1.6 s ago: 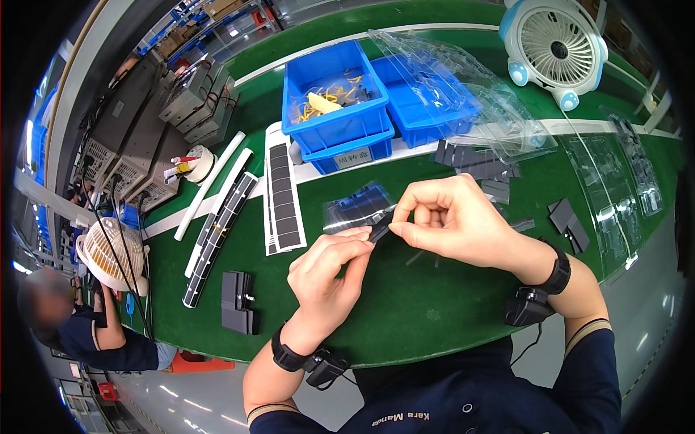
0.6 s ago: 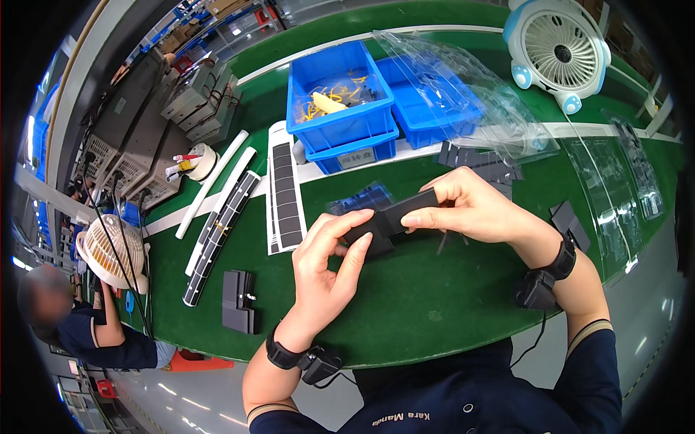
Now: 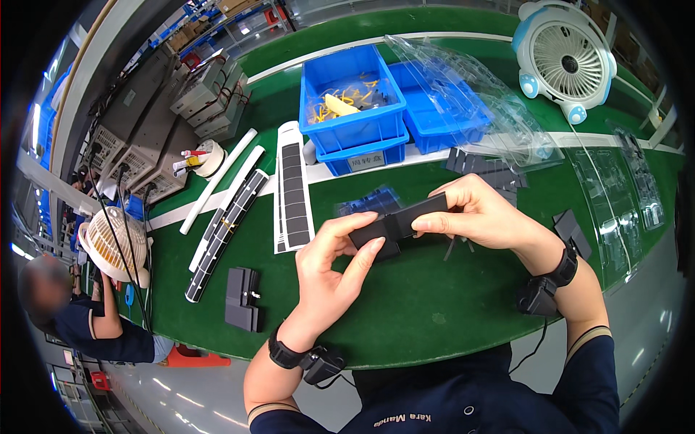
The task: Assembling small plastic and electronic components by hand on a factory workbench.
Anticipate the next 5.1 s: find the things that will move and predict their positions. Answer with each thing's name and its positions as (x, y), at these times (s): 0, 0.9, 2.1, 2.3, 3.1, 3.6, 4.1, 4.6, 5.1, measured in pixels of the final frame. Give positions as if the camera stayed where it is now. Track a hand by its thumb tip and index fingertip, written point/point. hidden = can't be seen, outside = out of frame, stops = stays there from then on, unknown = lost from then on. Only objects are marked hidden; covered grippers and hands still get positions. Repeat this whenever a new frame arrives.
black L-shaped plastic plate: (396, 225) (398, 245) (244, 300) stops
black L-shaped plastic plate: (571, 232) (571, 232) (571, 232) (571, 232) (571, 232) (571, 232) (561, 239) (521, 255) (465, 273)
black L-shaped plastic plate: hidden hidden hidden hidden hidden hidden (578, 243) (535, 262) (471, 284)
left hand: (378, 243)/(369, 218) (388, 253)/(369, 229) (220, 308)/(206, 303) (353, 273)/(346, 253) (377, 204)/(390, 197) (535, 260)/(566, 221) (537, 253)/(551, 219) (475, 285)/(470, 258) (445, 283)/(438, 264)
right hand: (418, 229)/(420, 234) (416, 244)/(401, 225) (408, 242)/(390, 229) (419, 251)/(401, 237) (434, 228)/(439, 219) (574, 270)/(583, 257) (545, 290)/(566, 262) (549, 205)/(567, 194) (473, 222)/(463, 207)

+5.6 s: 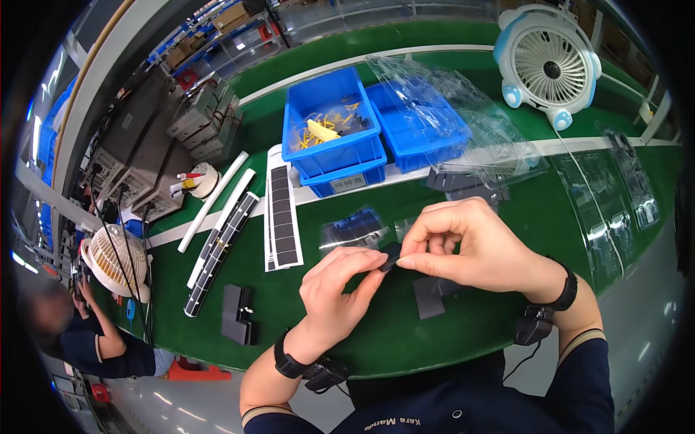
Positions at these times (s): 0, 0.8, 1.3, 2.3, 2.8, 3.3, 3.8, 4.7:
black L-shaped plastic plate: (389, 257) (393, 262) (393, 263) (395, 264) (390, 241) stops
left hand: (383, 267)/(372, 251) (384, 271)/(376, 268) (384, 271)/(379, 277) (388, 275)/(378, 282) (372, 265)/(368, 271) (373, 263)/(358, 273) stops
right hand: (410, 263)/(413, 258) (418, 275)/(423, 272) (413, 277)/(420, 274) (415, 279)/(420, 276) (414, 255)/(404, 228) (411, 258)/(415, 250) stops

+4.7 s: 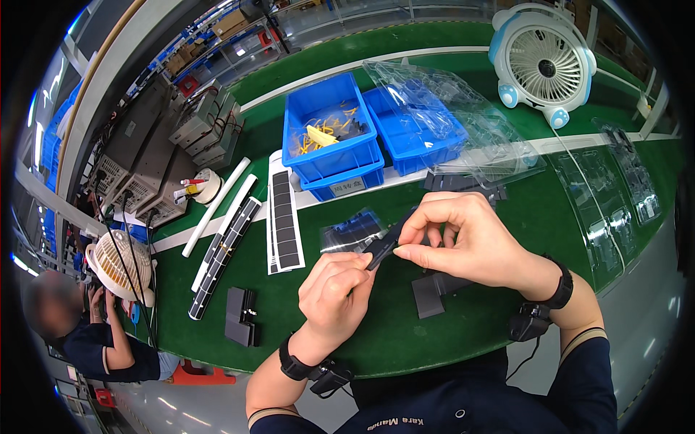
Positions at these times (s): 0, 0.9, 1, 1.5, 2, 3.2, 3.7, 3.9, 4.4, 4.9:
black L-shaped plastic plate: (387, 241) (385, 249) (386, 249) (392, 236) (388, 241) (316, 248) (238, 316) stops
left hand: (374, 263)/(360, 272) (378, 265)/(363, 277) (378, 265)/(363, 276) (368, 256)/(359, 234) (366, 259)/(363, 236) (297, 274)/(269, 243) (237, 321)/(217, 308) (341, 296)/(331, 273) (374, 261)/(377, 264) (426, 310)/(412, 274)
right hand: (409, 252)/(415, 245) (408, 250)/(413, 243) (409, 249)/(414, 244) (411, 231)/(415, 216) (406, 241)/(405, 237) (416, 216)/(408, 192) (405, 254)/(371, 241) (409, 262)/(372, 254) (402, 260)/(393, 241) (417, 236)/(418, 227)

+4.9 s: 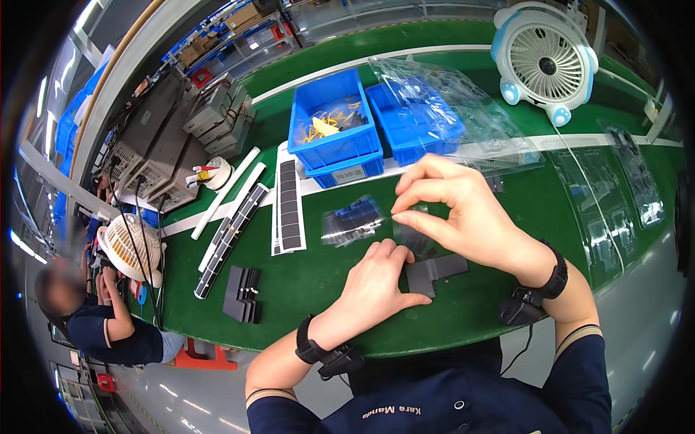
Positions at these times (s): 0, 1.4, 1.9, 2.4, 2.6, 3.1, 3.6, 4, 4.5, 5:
black L-shaped plastic plate: (432, 272) (390, 244) (390, 244) (389, 245) (388, 246) (389, 238) (377, 217) (380, 219) (381, 219) (384, 226)
left hand: (420, 296)/(408, 260) (379, 253)/(376, 254) (382, 254)/(377, 255) (381, 255)/(376, 255) (382, 256)/(377, 255) (384, 262)/(383, 265) (361, 251)/(359, 255) (364, 251)/(362, 257) stops
right hand: (406, 218)/(407, 210) (407, 255)/(415, 257) (407, 256)/(415, 258) (407, 257)/(415, 258) (408, 257)/(415, 259) (405, 267)/(407, 261) (397, 254)/(393, 218) (405, 245)/(409, 240) (403, 248)/(411, 241) (405, 239)/(406, 235)

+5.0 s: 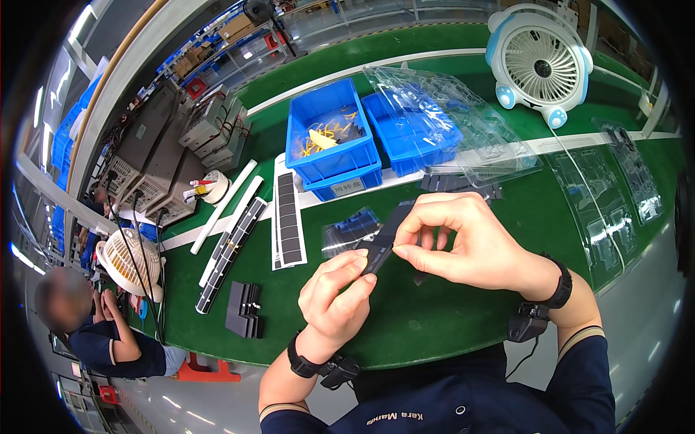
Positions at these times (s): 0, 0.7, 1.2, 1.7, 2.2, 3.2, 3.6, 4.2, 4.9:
black L-shaped plastic plate: (384, 239) (389, 231) (392, 250) (391, 251) (394, 256) (357, 304) stops
left hand: (369, 266)/(368, 275) (366, 258)/(356, 263) (374, 263)/(372, 241) (374, 266)/(347, 250) (373, 267)/(357, 241) (326, 295)/(318, 281) (350, 234)/(342, 233) (421, 283)/(428, 257) (420, 292)/(430, 267)
right hand: (406, 253)/(407, 249) (408, 237)/(409, 193) (404, 241)/(404, 236) (402, 245)/(404, 243) (407, 256)/(382, 240) outside outside/(546, 417) outside/(514, 432) (409, 278)/(422, 272)

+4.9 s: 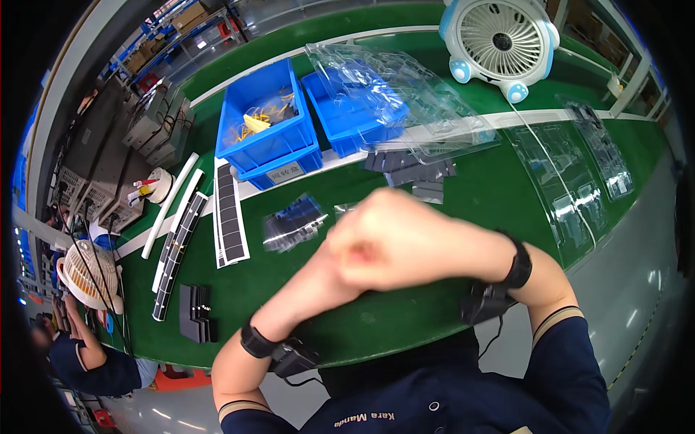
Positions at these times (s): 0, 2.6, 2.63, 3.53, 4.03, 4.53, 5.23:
small black sticker: hidden hidden hidden (353, 163) (350, 176) (361, 178) (334, 202)
left hand: (370, 279)/(378, 252) (339, 220)/(337, 221) (340, 220)/(342, 225) (283, 269)/(274, 195) unknown
right hand: (351, 268)/(365, 261) (351, 191)/(357, 192) (351, 190)/(357, 190) (371, 162)/(379, 161) (377, 173)/(375, 169) (374, 180)/(383, 179) (344, 199)/(349, 197)

